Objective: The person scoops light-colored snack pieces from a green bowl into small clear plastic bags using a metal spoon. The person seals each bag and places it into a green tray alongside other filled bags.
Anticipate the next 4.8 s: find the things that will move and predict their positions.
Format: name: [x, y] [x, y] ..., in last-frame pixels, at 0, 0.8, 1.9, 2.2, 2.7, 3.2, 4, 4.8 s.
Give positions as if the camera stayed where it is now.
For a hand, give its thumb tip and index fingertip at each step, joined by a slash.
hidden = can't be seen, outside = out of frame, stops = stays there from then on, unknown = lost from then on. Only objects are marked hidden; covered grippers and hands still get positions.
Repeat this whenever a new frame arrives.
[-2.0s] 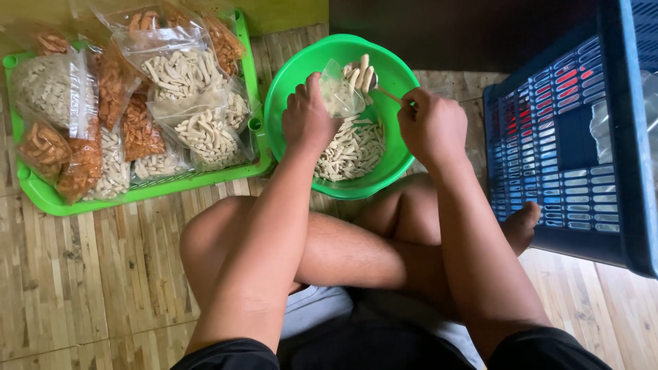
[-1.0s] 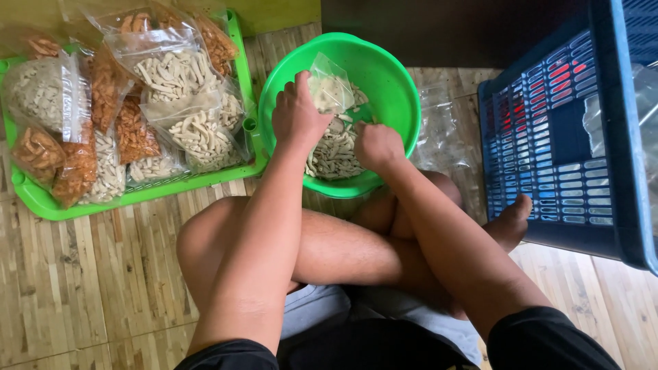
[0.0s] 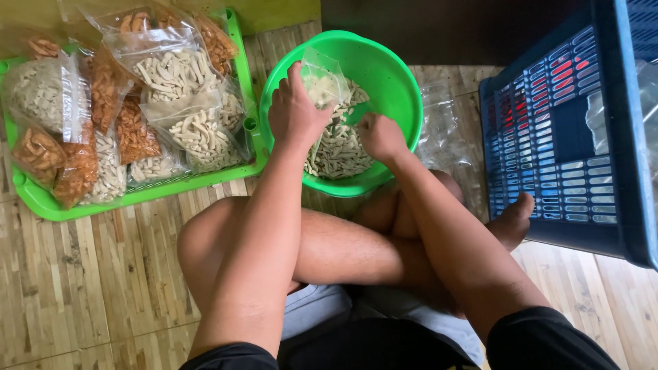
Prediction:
metal spoon: [351, 127] [362, 85] [355, 122] [374, 97] [378, 84] [389, 63] [353, 131] [366, 89]
small clear plastic bag of pale snacks: [324, 83] [332, 89] [325, 86] [329, 88] [333, 90] [330, 88] [325, 86] [335, 90]
left hand: [334, 102]/[297, 65] [335, 114]/[306, 73] [336, 108]/[298, 72] [335, 111]/[301, 72] [337, 115]/[308, 76] [334, 110]/[306, 85] [330, 112]/[301, 80] [337, 116]/[309, 76]
right hand: [366, 126]/[362, 133] [389, 100]/[386, 98] [369, 123]/[366, 130] [395, 105]/[390, 109] [402, 97]/[397, 93] [416, 86]/[417, 85] [363, 132]/[356, 134] [392, 102]/[388, 102]

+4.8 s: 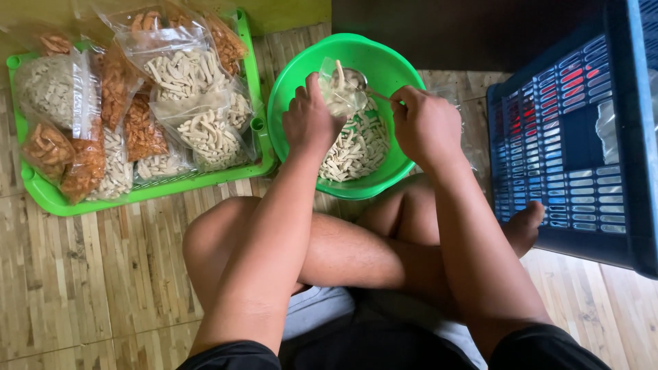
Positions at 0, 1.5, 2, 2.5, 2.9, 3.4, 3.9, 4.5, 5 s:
metal spoon: [372, 92] [377, 107] [372, 90] [387, 100] [356, 138] [359, 126] [399, 79] [381, 96] [375, 91]
small clear plastic bag of pale snacks: [341, 92] [330, 87] [342, 93] [337, 91] [331, 89] [326, 88] [338, 93] [345, 96] [355, 100]
left hand: [343, 118]/[316, 78] [344, 105]/[305, 70] [337, 111]/[316, 78] [341, 114]/[313, 82] [337, 113]/[306, 79] [337, 108]/[302, 74] [347, 118]/[314, 79] [343, 104]/[321, 80] [368, 111]/[334, 80]
right hand: [399, 106]/[395, 106] [392, 112]/[389, 116] [399, 100]/[394, 99] [408, 112]/[408, 110] [367, 147]/[362, 148] [372, 129]/[367, 130] [422, 95]/[420, 90] [414, 101]/[413, 99] [384, 79]/[382, 79]

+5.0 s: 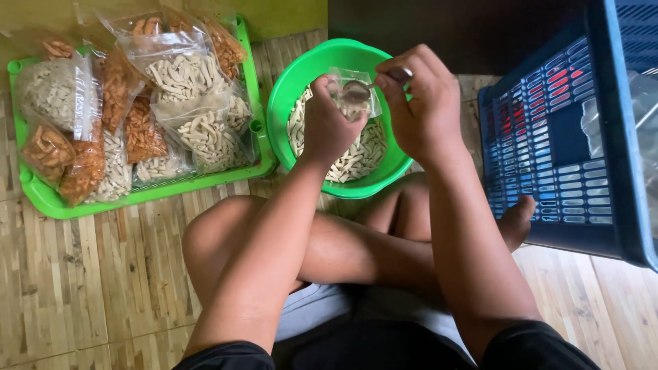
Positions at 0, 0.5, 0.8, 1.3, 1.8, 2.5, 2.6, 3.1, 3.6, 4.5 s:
metal spoon: [372, 85] [373, 94] [364, 98] [372, 94] [376, 89] [381, 112] [378, 111] [404, 93] [361, 130] [414, 84]
small clear plastic bag of pale snacks: [352, 99] [351, 103] [353, 106] [353, 105] [349, 105] [351, 114] [351, 115] [325, 100] [311, 93] [321, 93]
left hand: [364, 110]/[332, 79] [369, 120]/[332, 87] [372, 125]/[333, 90] [370, 125]/[330, 88] [361, 123]/[334, 84] [356, 142]/[340, 97] [360, 144]/[339, 107] [337, 119]/[310, 94] [320, 112]/[293, 86] [334, 107]/[298, 81]
right hand: [381, 73]/[378, 73] [376, 75]/[378, 75] [366, 82]/[367, 82] [379, 78]/[379, 80] [385, 75]/[388, 75] [399, 95]/[401, 99] [397, 93]/[398, 99] [433, 79]/[432, 84] [360, 122]/[359, 128] [443, 72]/[443, 75]

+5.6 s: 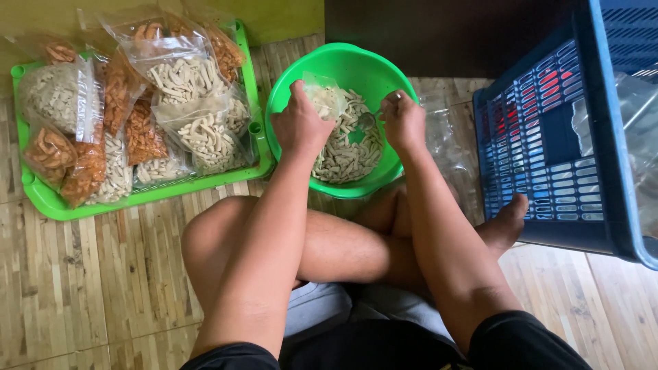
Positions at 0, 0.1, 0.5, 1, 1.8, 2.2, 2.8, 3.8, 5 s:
metal spoon: [377, 113] [370, 124] [356, 141] [378, 111] [364, 69] [390, 94] [355, 140] [395, 59] [396, 82]
small clear plastic bag of pale snacks: [323, 99] [323, 99] [319, 99] [304, 92] [330, 101] [323, 97] [319, 97] [329, 102] [332, 101]
left hand: [327, 117]/[302, 86] [328, 116]/[302, 86] [327, 118]/[297, 86] [314, 108]/[279, 79] [340, 115]/[306, 83] [337, 114]/[301, 85] [327, 115]/[296, 85] [335, 116]/[307, 84] [340, 122]/[313, 93]
right hand: [388, 102]/[385, 105] [374, 112]/[373, 116] [359, 129]/[360, 131] [396, 91]/[396, 98] [380, 51]/[381, 62] [407, 89]/[400, 87] [358, 128]/[361, 133] [423, 35]/[426, 46] [414, 65]/[415, 74]

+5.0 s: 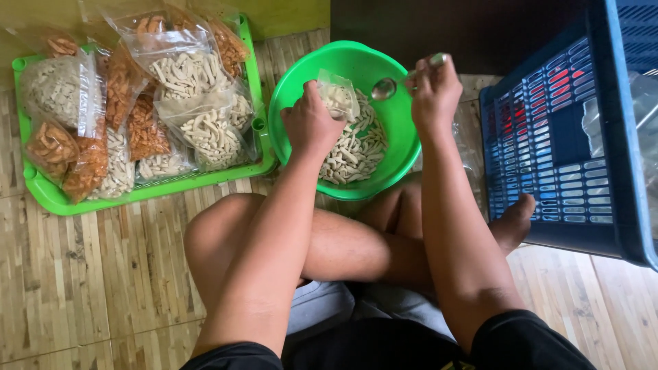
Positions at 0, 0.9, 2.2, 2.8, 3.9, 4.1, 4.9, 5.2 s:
metal spoon: [403, 79] [360, 133] [375, 67] [426, 77] [384, 109] [385, 114] [377, 131] [380, 129]
small clear plastic bag of pale snacks: [337, 98] [313, 89] [334, 95] [330, 92] [353, 105] [351, 104] [354, 112] [356, 111]
left hand: [345, 119]/[318, 89] [326, 102]/[297, 86] [345, 107]/[318, 92] [346, 100]/[316, 88] [334, 101]/[328, 107] [330, 96]/[324, 97] [327, 108]/[333, 97] [331, 99]/[336, 97]
right hand: [422, 61]/[423, 70] [368, 114]/[369, 116] [402, 46]/[398, 60] [464, 59]/[453, 68] [379, 109]/[383, 118] [376, 110]/[386, 119] [360, 127]/[368, 118] [358, 126]/[362, 124]

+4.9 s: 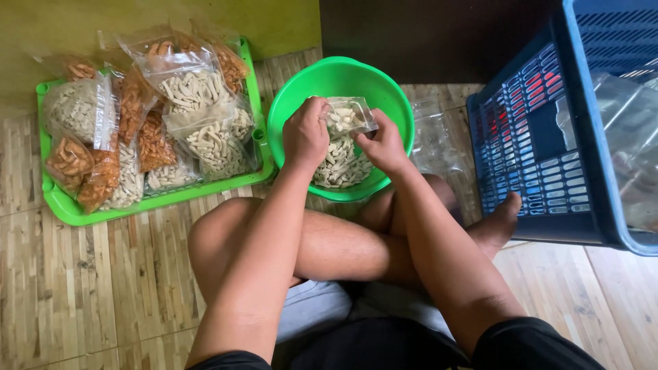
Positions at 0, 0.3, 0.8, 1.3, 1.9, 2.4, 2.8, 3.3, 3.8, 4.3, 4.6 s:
metal spoon: [368, 135] [371, 132] [376, 125] [373, 123] [385, 116] [387, 115] [375, 123] [382, 117] [375, 122] [365, 128] [372, 127]
small clear plastic bag of pale snacks: [345, 117] [347, 116] [347, 115] [343, 112] [348, 111] [349, 108] [346, 106] [350, 108] [345, 102] [329, 102] [325, 108]
left hand: [320, 114]/[326, 104] [323, 105]/[327, 103] [324, 100]/[337, 101] [324, 97]/[333, 95] [364, 142]/[335, 93] [362, 141]/[345, 109] [362, 136]/[343, 112] [367, 148]/[345, 110] [369, 127]/[320, 89] [356, 114]/[317, 85] [336, 126]/[314, 100]
right hand: [351, 131]/[358, 123] [350, 130]/[354, 128] [361, 124]/[366, 125] [356, 123]/[364, 126] [369, 110]/[372, 111] [373, 109]/[374, 110] [341, 122]/[357, 121] [355, 115]/[369, 118] [360, 113]/[364, 121] [337, 140]/[345, 112] [381, 102]/[365, 100]

